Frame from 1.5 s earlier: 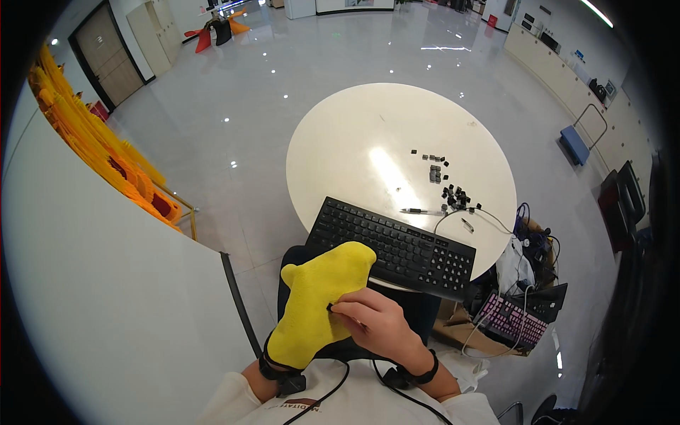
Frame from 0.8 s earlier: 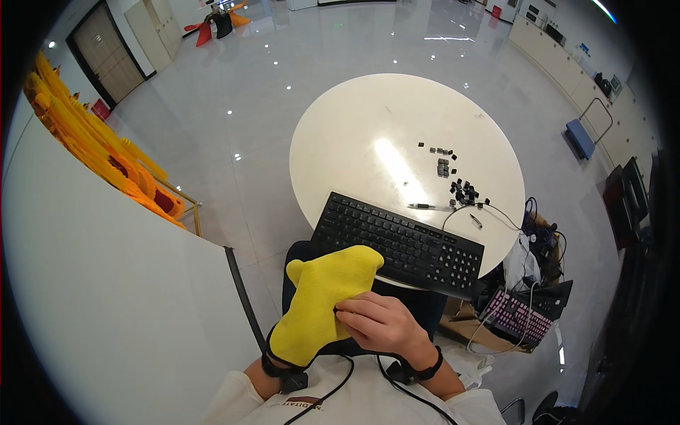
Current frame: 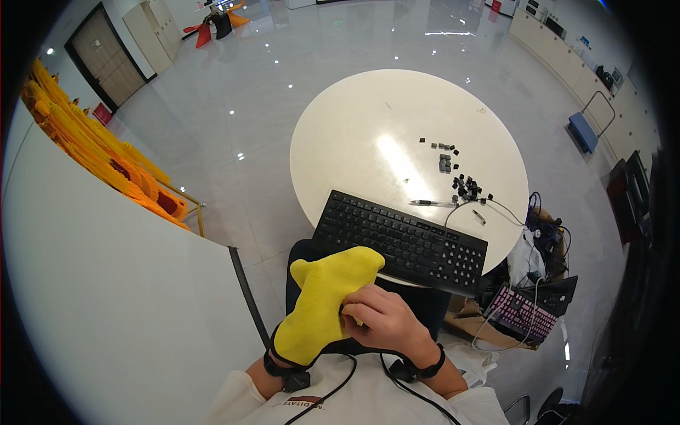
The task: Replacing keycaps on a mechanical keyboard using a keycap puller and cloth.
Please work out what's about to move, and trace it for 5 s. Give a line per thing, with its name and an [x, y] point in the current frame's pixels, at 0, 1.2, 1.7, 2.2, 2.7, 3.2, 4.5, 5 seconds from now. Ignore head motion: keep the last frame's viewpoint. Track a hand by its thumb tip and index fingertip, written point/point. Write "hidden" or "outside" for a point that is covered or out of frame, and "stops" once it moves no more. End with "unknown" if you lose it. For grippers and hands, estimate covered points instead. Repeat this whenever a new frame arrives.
yellow cloth: [323, 301] [318, 299] [315, 291] [317, 291] [315, 290] [314, 289] [321, 296] [318, 291]
black keycap: [342, 307] [339, 293] hidden hidden hidden hidden hidden hidden
left hand: [367, 304]/[365, 263] [359, 289]/[361, 255] [347, 298]/[346, 267] [347, 291]/[346, 260] [346, 275]/[346, 255] [334, 290]/[335, 260] [340, 290]/[352, 265] [346, 294]/[350, 263]
right hand: [347, 316]/[347, 312] [342, 300]/[346, 295] [327, 332]/[330, 327] [335, 312]/[342, 306] [336, 308]/[341, 302] [329, 330]/[329, 322] [331, 317]/[341, 310] [327, 329]/[338, 328]

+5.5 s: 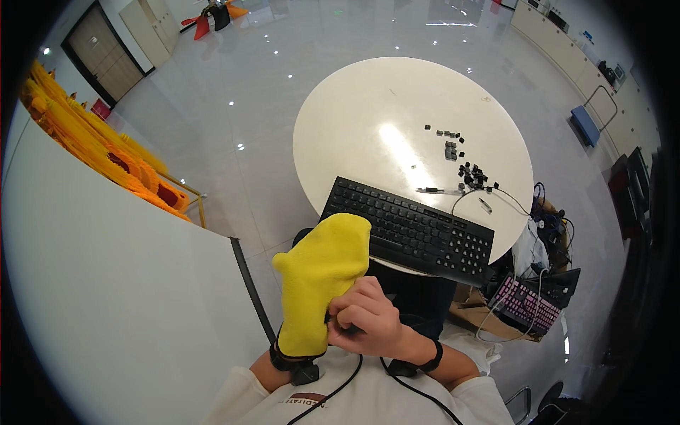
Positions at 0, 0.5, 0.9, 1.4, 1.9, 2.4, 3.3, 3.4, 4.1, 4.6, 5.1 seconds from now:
black keycap: hidden [337, 298] [345, 286] [341, 297] [348, 294] [345, 295] [335, 303] [338, 297] [324, 305] [324, 301] [332, 299]
left hand: [351, 294]/[345, 256] [353, 277]/[352, 252] [351, 267]/[343, 231] [350, 274]/[343, 236] [355, 275]/[347, 237] [347, 274]/[344, 244] [357, 280]/[355, 248] [361, 279]/[360, 247] [343, 284]/[328, 245] [341, 282]/[327, 246] [346, 274]/[337, 243]
right hand: [333, 320]/[346, 322] [339, 304]/[348, 298] [349, 294]/[358, 284] [343, 301]/[351, 292] [346, 304]/[357, 289] [342, 303]/[355, 290] [335, 308]/[353, 307] [338, 301]/[356, 304] [328, 308]/[327, 297] [326, 308]/[330, 295] [337, 307]/[338, 292]

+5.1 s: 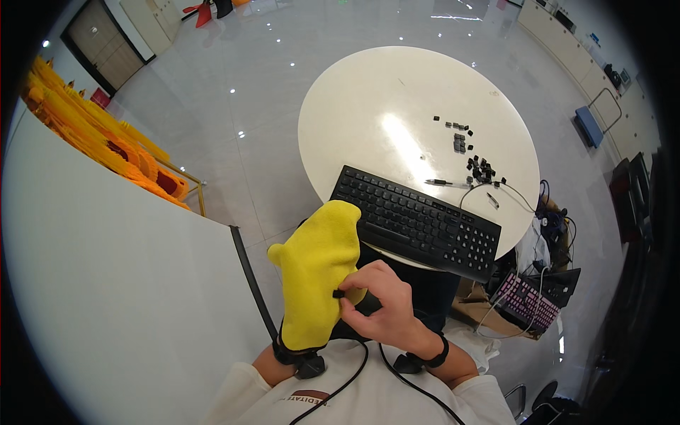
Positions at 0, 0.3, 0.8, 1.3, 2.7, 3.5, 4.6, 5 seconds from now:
yellow cloth: [313, 270] [316, 270] [308, 274] [295, 275] [298, 272] [290, 276] [281, 277] [299, 271]
black keycap: [338, 293] [338, 294] [414, 249] [434, 206] [434, 207] [441, 208] stops
black keycap: [437, 118] [437, 118] [437, 118] [437, 118] [437, 118] [437, 118] [423, 122] [344, 265]
left hand: [353, 268]/[344, 234] [353, 274]/[346, 244] [331, 255]/[329, 228] [316, 254]/[312, 230] [319, 251]/[319, 230] [311, 249]/[312, 229] [303, 254]/[302, 234] [330, 257]/[331, 234]
right hand: [343, 302]/[344, 286] [344, 303]/[346, 293] [416, 254]/[418, 251] [438, 209]/[439, 205] [439, 211]/[438, 208] [453, 184]/[455, 180] [431, 129]/[429, 123] [364, 278]/[353, 263]

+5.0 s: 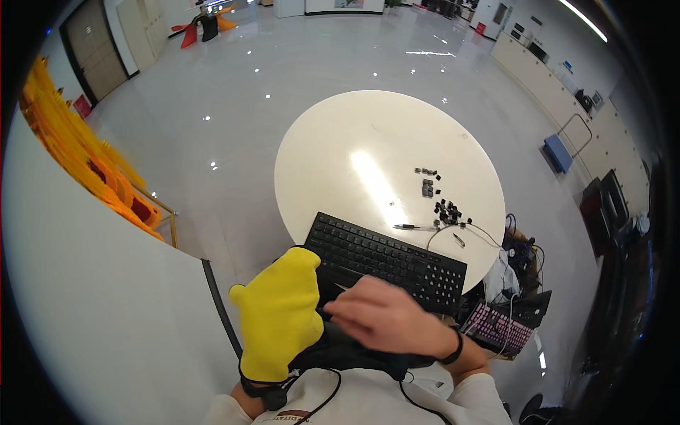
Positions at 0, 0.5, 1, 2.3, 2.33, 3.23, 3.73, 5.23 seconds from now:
yellow cloth: [278, 312] [290, 317] [299, 316] [300, 314] [299, 313] [298, 308] [293, 310] [290, 309]
black keycap: [326, 311] [302, 343] hidden hidden hidden hidden [314, 329] hidden
left hand: [306, 300]/[307, 279] [331, 334]/[330, 310] [332, 332]/[331, 304] [329, 322]/[327, 291] [328, 322]/[326, 291] [318, 313]/[319, 283] [312, 312]/[314, 282] [305, 312]/[307, 289]
right hand: [340, 319]/[330, 306] [303, 349]/[295, 337] [304, 351]/[305, 342] [301, 351]/[305, 344] [300, 355]/[303, 348] [303, 344]/[308, 339] [305, 337]/[310, 332] [304, 348]/[308, 343]

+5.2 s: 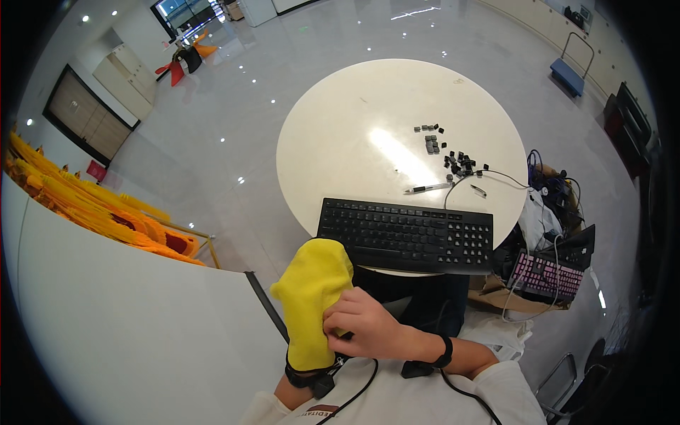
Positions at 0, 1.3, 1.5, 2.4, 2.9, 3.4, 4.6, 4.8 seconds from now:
black keycap: hidden [326, 310] [324, 311] [321, 319] [325, 317] hidden [430, 216] [427, 215]
left hand: [326, 299]/[327, 276] [331, 288]/[323, 262] unknown
right hand: [331, 334]/[332, 329] [330, 319]/[334, 314] [328, 321]/[334, 319] [330, 323]/[327, 313] [332, 323]/[327, 312] [337, 323]/[329, 313] [434, 217]/[434, 212] [431, 215]/[431, 211]

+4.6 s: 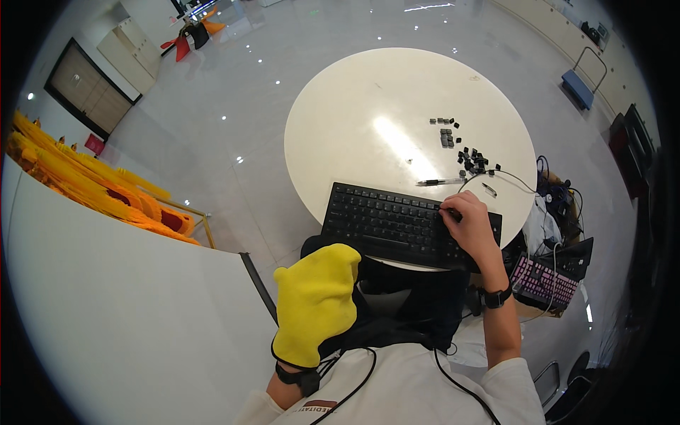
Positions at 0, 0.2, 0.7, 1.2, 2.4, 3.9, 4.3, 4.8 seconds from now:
left hand: [343, 288]/[336, 261] [343, 289]/[337, 262] [345, 289]/[339, 262] [346, 289]/[340, 262] [348, 296]/[342, 267] [353, 297]/[349, 269] [356, 295]/[352, 267] [349, 298]/[345, 271]
right hand: [443, 212]/[445, 207] [440, 210]/[441, 206] [442, 212]/[440, 210] [443, 213]/[439, 212] [441, 212]/[441, 208] [444, 212]/[440, 212] [456, 185]/[457, 176] [442, 127]/[440, 117]

